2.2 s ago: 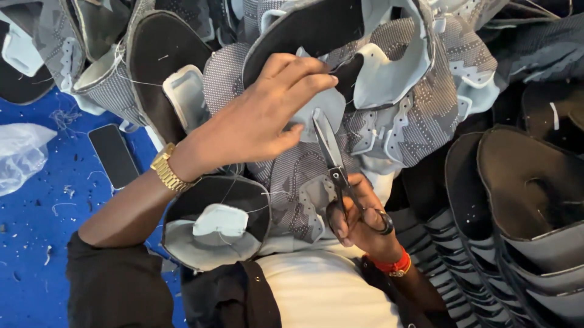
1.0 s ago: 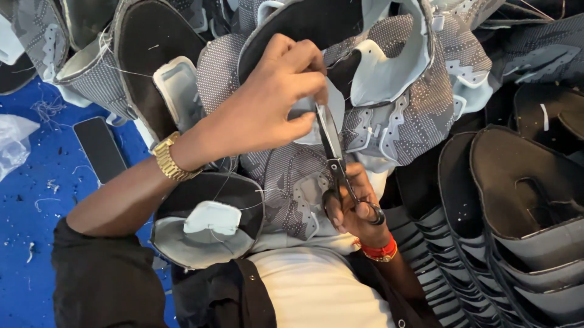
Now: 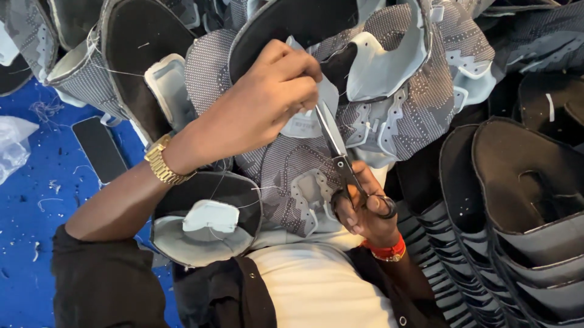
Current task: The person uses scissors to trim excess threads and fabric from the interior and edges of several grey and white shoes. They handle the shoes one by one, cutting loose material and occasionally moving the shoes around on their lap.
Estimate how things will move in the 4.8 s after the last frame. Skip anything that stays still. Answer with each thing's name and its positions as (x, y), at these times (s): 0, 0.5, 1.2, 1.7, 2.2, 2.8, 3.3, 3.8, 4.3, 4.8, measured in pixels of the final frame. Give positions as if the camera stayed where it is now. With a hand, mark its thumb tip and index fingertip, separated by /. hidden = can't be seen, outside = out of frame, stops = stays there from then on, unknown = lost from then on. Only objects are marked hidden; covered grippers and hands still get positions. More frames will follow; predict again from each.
black-handled scissors: (342, 164) (337, 165) (332, 178) (329, 176) (346, 168) (357, 149) (347, 180) (345, 162) stops
grey knit shoe upper with pale lining: (328, 50) (331, 52) (328, 53) (329, 56) (347, 48) (360, 42) (347, 52) stops
left hand: (305, 108)/(305, 104) (297, 109)/(304, 106) (293, 111)/(302, 110) (294, 116)/(303, 114) (302, 45)/(312, 15) (319, 45)/outside (326, 78)/(331, 65) (328, 89)/(327, 73) (325, 91)/(323, 74) (325, 91)/(322, 75)
right hand: (377, 202)/(351, 173) (373, 199)/(341, 173) (374, 210)/(342, 185) (359, 216)/(336, 182) (353, 219)/(352, 171) (332, 183)/(355, 146) (352, 243)/(347, 177) (345, 219)/(344, 160) (354, 222)/(341, 165) (348, 222)/(343, 163)

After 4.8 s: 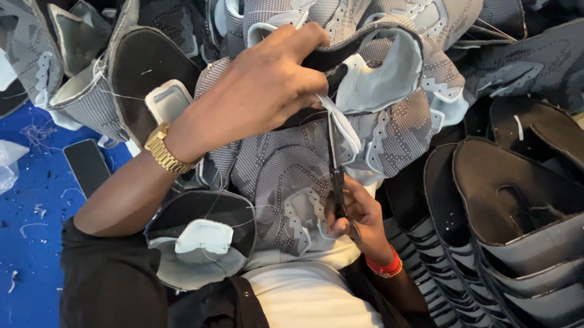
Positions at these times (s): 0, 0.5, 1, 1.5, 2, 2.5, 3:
black-handled scissors: (336, 174) (334, 174) (362, 181) (370, 140) (366, 98) (367, 113) (376, 118)
grey knit shoe upper with pale lining: (333, 75) (330, 74) (331, 68) (357, 48) (334, 21) outside outside
left hand: (315, 106)/(312, 92) (313, 107)/(310, 93) (309, 83)/(308, 67) (296, 71)/(299, 68) (263, 57)/(274, 68) (249, 45)/outside (264, 63)/outside
right hand: (341, 229)/(334, 175) (342, 228)/(333, 174) (333, 221)/(358, 176) (351, 200)/(365, 142) (316, 152)/(369, 93) (336, 164)/(376, 108) (361, 161)/(384, 114)

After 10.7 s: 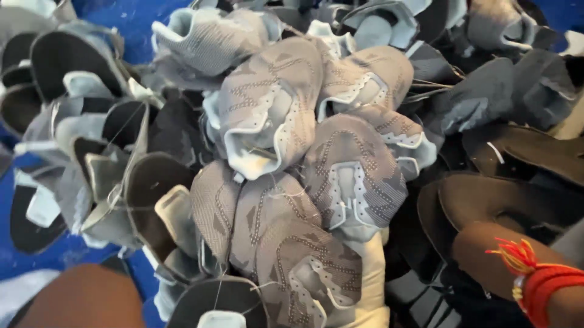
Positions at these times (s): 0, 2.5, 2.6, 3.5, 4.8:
right hand: (490, 219)/(499, 203) (320, 182)/(331, 170) (318, 179)/(332, 167) (315, 177)/(326, 167) (323, 178)/(336, 166)

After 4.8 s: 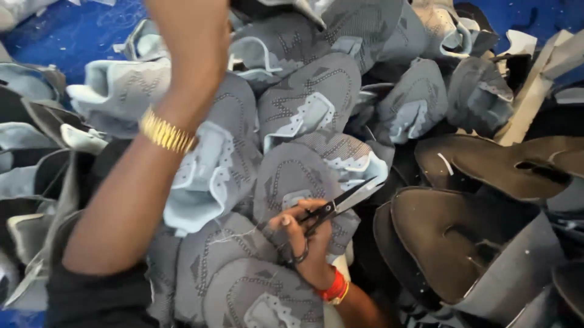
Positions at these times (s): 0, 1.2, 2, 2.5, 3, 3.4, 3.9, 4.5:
black-handled scissors: (328, 209) (257, 140) (260, 129) (257, 128) (262, 123) (252, 121) (205, 169) (167, 101)
grey knit shoe upper with pale lining: (274, 11) outside outside outside outside outside outside outside
right hand: (290, 220)/(303, 204) (261, 190)/(271, 122) (299, 166)/(275, 129) (299, 166)/(271, 124) (305, 161)/(274, 123) (263, 164)/(262, 119) (231, 227)/(217, 165) (201, 135)/(184, 114)

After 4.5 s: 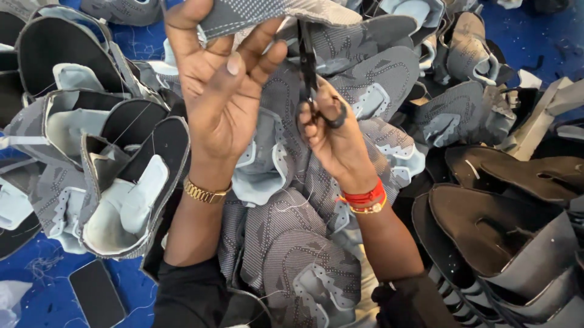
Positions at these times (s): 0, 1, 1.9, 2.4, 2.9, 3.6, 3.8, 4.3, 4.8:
black-handled scissors: (308, 62) (296, 46) (316, 63) (422, 164) (328, 186) (368, 175) (361, 181) (339, 189) (333, 188)
grey knit shoe upper with pale lining: (269, 11) (267, 14) (217, 60) (350, 106) (292, 126) (291, 113) (288, 109) (296, 114) (293, 111)
left hand: (236, 64)/(200, 5) (237, 62)/(201, 9) (107, 92)/(63, 11) (290, 75)/(275, 85) (261, 68)/(256, 63) (322, 156)/(323, 151) (319, 149)/(318, 151) (307, 140)/(314, 136) (304, 141)/(311, 138)
right hand: (335, 91)/(310, 77) (335, 59)/(293, 61) (329, 112)/(314, 109) (408, 200)/(409, 169) (333, 215)/(333, 179) (372, 211)/(380, 177) (364, 215)/(373, 178) (350, 227)/(346, 190) (338, 226)/(342, 188)

